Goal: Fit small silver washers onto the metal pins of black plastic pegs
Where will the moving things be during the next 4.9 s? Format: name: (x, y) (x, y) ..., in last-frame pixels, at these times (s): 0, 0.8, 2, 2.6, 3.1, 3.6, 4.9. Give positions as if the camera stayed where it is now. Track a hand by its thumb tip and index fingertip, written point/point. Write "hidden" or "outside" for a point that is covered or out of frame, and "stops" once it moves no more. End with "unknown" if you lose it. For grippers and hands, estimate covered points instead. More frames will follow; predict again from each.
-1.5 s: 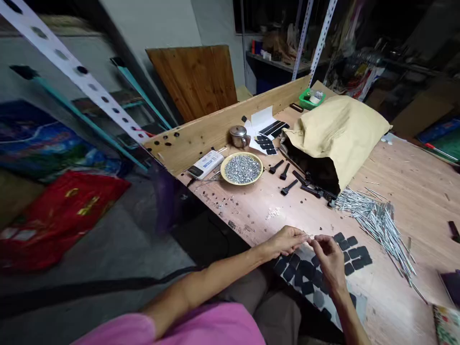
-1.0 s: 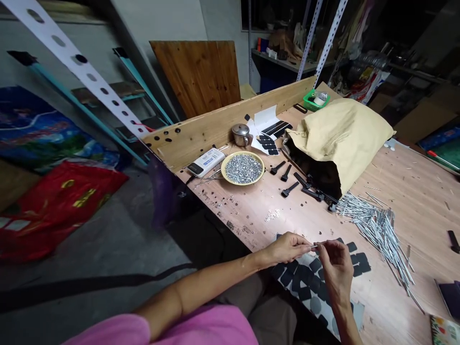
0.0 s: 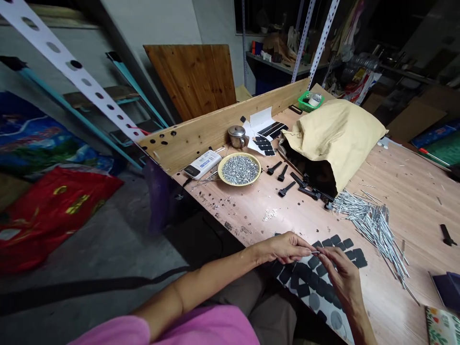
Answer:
small silver washers: (317, 251) (317, 257) (324, 253) (326, 242) hidden hidden hidden
left hand: (315, 255)/(319, 255) (314, 257)/(318, 261) (321, 255)/(322, 259) (331, 244)/(327, 244) (300, 241)/(300, 230) (276, 235)/(276, 223) unknown
right hand: (321, 255)/(315, 251) (320, 259)/(314, 257) (330, 255)/(326, 267) (320, 253)/(316, 249) (364, 265)/(359, 267) (355, 273)/(346, 274) (319, 218)/(307, 211)

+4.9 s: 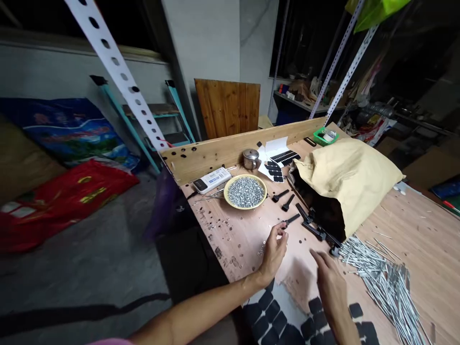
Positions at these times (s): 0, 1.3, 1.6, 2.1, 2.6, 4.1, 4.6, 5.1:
bunch of black plastic pegs: hidden (288, 224) (289, 225) (282, 219) (289, 218) (326, 297) (327, 300) (324, 284)
right hand: (321, 267)/(308, 254) (304, 210)/(301, 206) (306, 211)/(309, 208) (294, 200)/(280, 194) (300, 219)/(301, 211) (378, 323)/(366, 308) (391, 305)/(385, 291) (355, 271)/(348, 271)

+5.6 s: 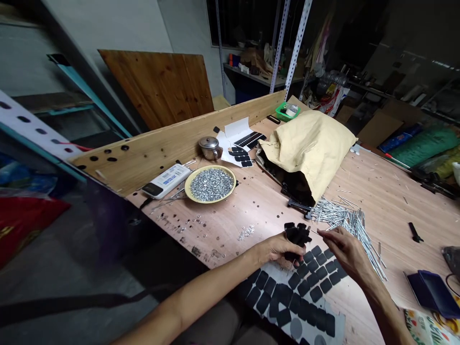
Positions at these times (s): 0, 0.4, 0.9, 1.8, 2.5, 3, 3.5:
bunch of black plastic pegs: (297, 238) (306, 248) (298, 240) (312, 245) (304, 236) stops
metal pin: (315, 232) (318, 241) hidden hidden hidden hidden hidden
metal pin: hidden hidden (349, 238) (324, 236) hidden hidden hidden
metal pin: hidden hidden hidden hidden hidden (320, 226) (326, 234)
left hand: (310, 255)/(306, 249) (312, 272)/(309, 262) (314, 258)/(315, 240) (309, 253)/(315, 243) (315, 255)/(314, 247) (304, 251)/(304, 247) (304, 250)/(310, 237)
right hand: (324, 235)/(315, 233) (329, 249)/(314, 243) (349, 235)/(347, 240) (327, 241)/(331, 235) (329, 227)/(322, 228) (323, 229)/(318, 233) (332, 236)/(349, 231)

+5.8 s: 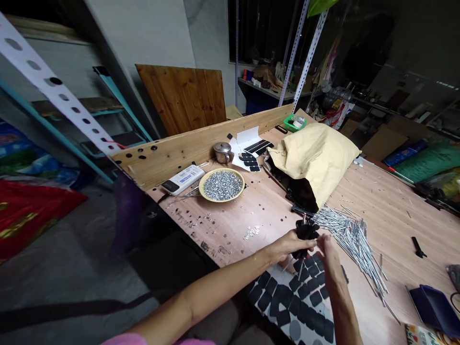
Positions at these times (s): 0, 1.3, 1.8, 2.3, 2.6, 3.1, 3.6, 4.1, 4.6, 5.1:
bunch of black plastic pegs: (306, 235) (316, 237) (315, 235) (317, 235) (308, 225) (315, 229) (295, 214) (283, 211) stops
left hand: (320, 245)/(318, 242) (312, 232)/(312, 231) (309, 229)/(303, 229) (312, 225)/(305, 220) (306, 219)/(312, 225) (304, 221)/(301, 217) (288, 210)/(283, 216) (277, 199)/(279, 205) (259, 279)/(267, 272) (237, 235)/(245, 231)
right hand: (325, 235)/(316, 230) (328, 237)/(328, 235) (324, 241)/(326, 245) (322, 241)/(323, 246) (308, 231)/(309, 226) (306, 228)/(306, 227) (289, 216)/(293, 216) (272, 229)/(273, 232) (267, 273)/(265, 272) (263, 225)/(257, 228)

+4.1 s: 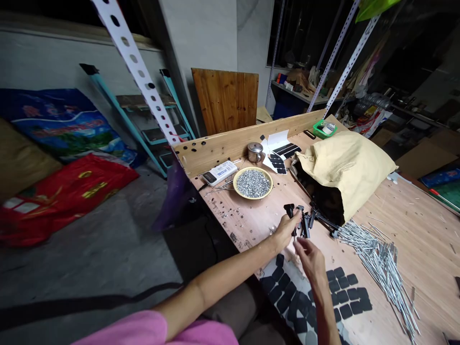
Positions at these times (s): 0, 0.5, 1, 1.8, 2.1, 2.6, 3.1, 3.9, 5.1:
small silver washers: hidden hidden hidden hidden (275, 232) (283, 237) (284, 240) (287, 256) (294, 253)
left hand: (304, 207)/(304, 214) (285, 285)/(292, 280) (263, 236)/(269, 233) (268, 230)/(271, 229) (269, 234)/(272, 233) (279, 242)/(284, 239) (281, 244)/(284, 242) (285, 257)/(288, 259) (291, 257)/(294, 255)
right hand: (297, 237)/(295, 239) (291, 280)/(288, 278) (284, 230)/(279, 231) (284, 232)/(283, 233) (281, 232)/(278, 236) (284, 236)/(291, 235) (285, 247)/(282, 242) (288, 257)/(286, 258) (295, 258)/(293, 256)

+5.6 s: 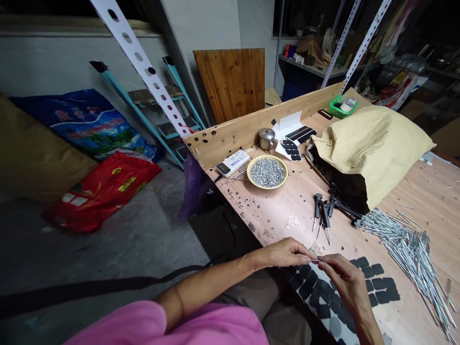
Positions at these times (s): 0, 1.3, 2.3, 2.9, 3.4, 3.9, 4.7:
small silver washers: (316, 260) (321, 268) (329, 269) (330, 267) (334, 263) (336, 273) (336, 275)
left hand: (309, 261)/(317, 261) (317, 270)/(322, 272) (328, 271)/(332, 279) (332, 271)/(333, 276) (335, 268)/(337, 267) (337, 278)/(336, 279) (329, 275)/(334, 274)
right hand: (318, 264)/(316, 262) (326, 272)/(320, 272) (337, 272)/(328, 269) (337, 270)/(330, 267) (341, 268)/(332, 265) (342, 280)/(333, 274) (342, 280)/(337, 279)

